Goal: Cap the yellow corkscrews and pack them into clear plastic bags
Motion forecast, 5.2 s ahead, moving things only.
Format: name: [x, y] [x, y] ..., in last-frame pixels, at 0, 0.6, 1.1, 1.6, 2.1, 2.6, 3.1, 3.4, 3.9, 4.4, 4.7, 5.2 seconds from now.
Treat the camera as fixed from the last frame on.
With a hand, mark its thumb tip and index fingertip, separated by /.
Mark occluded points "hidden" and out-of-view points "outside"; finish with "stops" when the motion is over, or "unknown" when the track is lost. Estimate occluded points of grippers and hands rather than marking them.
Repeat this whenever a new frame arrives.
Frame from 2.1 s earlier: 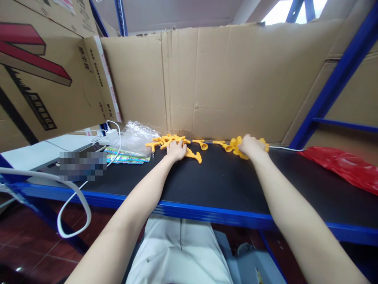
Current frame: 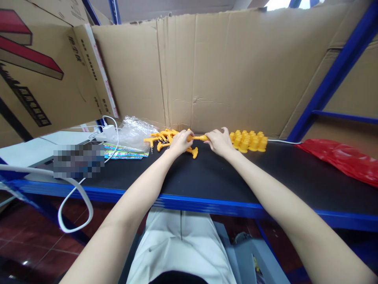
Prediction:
yellow T-handle corkscrew: [196, 138] [195, 137] [196, 137] [194, 138] [196, 142] [195, 139] [195, 143] [195, 142] [182, 139] [180, 135] [181, 135] hidden
yellow corkscrew cap: [206, 138] [207, 138] [206, 138] [204, 137] [205, 138] [205, 141] [204, 139] [209, 139] [230, 141] [230, 139] hidden hidden
yellow corkscrew cap: [227, 143] [227, 143] [227, 143] [227, 143] [227, 143] [227, 143] [227, 143] [227, 143] [227, 143] [227, 143] [224, 143] [219, 143]
left hand: [192, 140]/[194, 137] [192, 139]/[193, 127] [192, 139]/[192, 123] [192, 140]/[189, 127] [195, 146]/[193, 149] [191, 140]/[190, 127] [194, 145]/[191, 148] [192, 145]/[190, 143] [181, 143]/[181, 139] [177, 143]/[174, 139] [174, 139]/[174, 140] [193, 143]/[189, 139]
right hand: [206, 140]/[206, 138] [206, 140]/[206, 137] [206, 141]/[205, 138] [207, 138]/[206, 137] [208, 136]/[206, 137] [205, 144]/[205, 141] [208, 138]/[206, 139] [214, 138]/[210, 137] [226, 145]/[231, 143] [227, 140]/[233, 135] [219, 141]/[218, 136] [219, 144]/[223, 140]

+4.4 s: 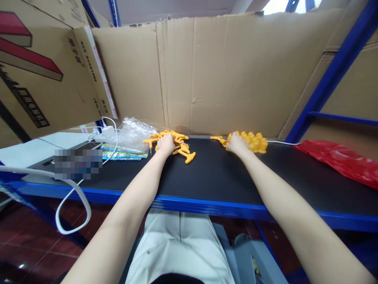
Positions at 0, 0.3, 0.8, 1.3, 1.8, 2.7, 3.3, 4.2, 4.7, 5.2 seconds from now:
yellow T-handle corkscrew: [217, 138] [216, 138] [216, 138] [202, 142] [194, 137] [195, 142] [178, 136] [179, 140] [183, 141] [186, 142]
yellow corkscrew cap: [225, 144] [222, 145] [218, 145] [213, 145] [205, 139] [205, 142] [229, 140] [229, 141] [215, 144] [211, 147]
left hand: [176, 144]/[173, 140] [173, 140]/[173, 141] [192, 144]/[188, 140] [190, 143]/[189, 137] [190, 140]/[192, 134] [192, 145]/[193, 139] [174, 141]/[177, 137] [175, 144]/[178, 140] [178, 141]/[179, 139] [180, 141]/[182, 140]
right hand: [225, 141]/[232, 136] [218, 142]/[217, 137] [218, 145]/[222, 141] [214, 147]/[213, 142] [205, 142]/[204, 137] [206, 143]/[204, 141] [229, 141]/[230, 138] [232, 144]/[232, 141] [214, 146]/[215, 141] [206, 152]/[207, 139]

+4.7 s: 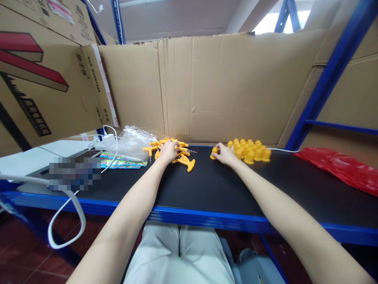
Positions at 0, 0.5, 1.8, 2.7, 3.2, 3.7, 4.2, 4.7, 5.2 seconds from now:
yellow corkscrew cap: [214, 151] [211, 154] [205, 151] stops
left hand: [177, 148]/[179, 147] [180, 149]/[182, 147] [189, 152]/[190, 147] [189, 152]/[189, 148] [189, 153]/[189, 148] stops
right hand: [214, 153]/[215, 149] [206, 160]/[206, 146] [204, 155]/[200, 147] [209, 144]/[206, 150] [209, 144]/[208, 156] [208, 150]/[207, 155] [207, 149]/[208, 154] [207, 153]/[207, 154] [209, 144]/[208, 159]

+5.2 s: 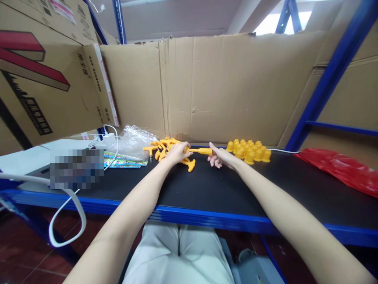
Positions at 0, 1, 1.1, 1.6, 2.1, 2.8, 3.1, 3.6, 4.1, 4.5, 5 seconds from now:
yellow T-handle corkscrew: [190, 150] [191, 151] [191, 150] [211, 147] [221, 145] stops
yellow corkscrew cap: [206, 151] [206, 152] [206, 151] [218, 148] [226, 148] [230, 150] stops
yellow T-handle corkscrew: [191, 165] [191, 165] [191, 165] [191, 165] [190, 164] [193, 154] [191, 130] [183, 140] [184, 138] [192, 150] [190, 152]
yellow corkscrew cap: hidden hidden hidden hidden hidden [238, 158] [230, 162] [207, 155] [202, 155] [204, 155] [205, 153]
left hand: [192, 153]/[190, 148] [193, 154]/[190, 148] [195, 155]/[192, 145] [183, 158]/[187, 157] [184, 165]/[186, 161] [187, 154]/[186, 155] [188, 138]/[189, 140] [187, 141]/[190, 141] [190, 138]/[192, 137] [195, 148]/[195, 140] [189, 154]/[189, 150]
right hand: [210, 144]/[208, 159] [208, 144]/[205, 154] [208, 144]/[206, 152] [216, 152]/[220, 150] [224, 152]/[228, 147] [233, 148]/[232, 148] [224, 156]/[226, 153] [205, 159]/[203, 153] [198, 159]/[196, 155] [201, 159]/[199, 154] [205, 157]/[204, 149]

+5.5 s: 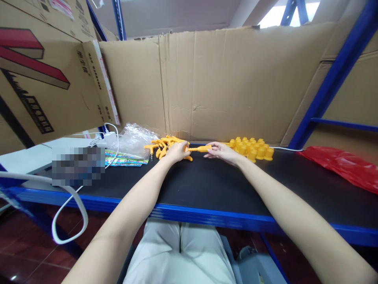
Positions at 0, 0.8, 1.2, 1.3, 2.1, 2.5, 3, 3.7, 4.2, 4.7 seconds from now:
yellow T-handle corkscrew: [191, 149] [192, 149] [192, 149] [191, 149] [192, 147] [192, 147] [193, 148] [193, 147] [225, 133] [224, 138]
yellow corkscrew cap: [204, 148] [203, 149] [203, 149] [203, 149] [203, 149] [203, 149] [204, 150] [205, 148] [236, 138] [233, 143]
left hand: [191, 152]/[189, 148] [193, 149]/[190, 149] [193, 149]/[189, 149] [193, 149]/[189, 149] [191, 146]/[188, 148] [192, 145]/[189, 148] [192, 146]/[189, 148] [193, 146]/[189, 145] [191, 148]/[190, 148] [193, 156]/[192, 156]
right hand: [207, 149]/[206, 147] [206, 147]/[205, 151] [206, 147]/[206, 152] [206, 147]/[206, 153] [205, 150]/[206, 148] [206, 147]/[207, 151] [206, 144]/[206, 153] [207, 142]/[206, 152] [228, 140]/[234, 136] [221, 151]/[224, 148]

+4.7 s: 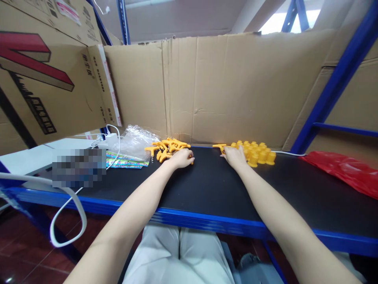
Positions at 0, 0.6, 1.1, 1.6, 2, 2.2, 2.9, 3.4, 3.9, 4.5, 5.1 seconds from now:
yellow T-handle corkscrew: [191, 162] [190, 162] [187, 167] [196, 164] [196, 163] [196, 162] [196, 162] [194, 160] [192, 156] stops
yellow corkscrew cap: hidden hidden hidden [229, 159] [215, 157] [213, 155] [217, 161] [208, 159] [207, 155] stops
left hand: [193, 159]/[193, 159] [188, 161]/[192, 161] [190, 159]/[188, 159] [192, 154]/[192, 153] [193, 164]/[192, 161] [193, 163]/[192, 161] [193, 163]/[192, 161] [191, 164]/[191, 158] [189, 160]/[189, 154] stops
right hand: [222, 154]/[225, 151] [224, 153]/[226, 148] [248, 153]/[252, 149] [227, 159]/[226, 151] [213, 156]/[214, 153] [211, 159]/[210, 154] [224, 164]/[214, 160] [211, 163]/[206, 155] [210, 152]/[208, 156] [212, 146]/[211, 160] [211, 156]/[210, 152]

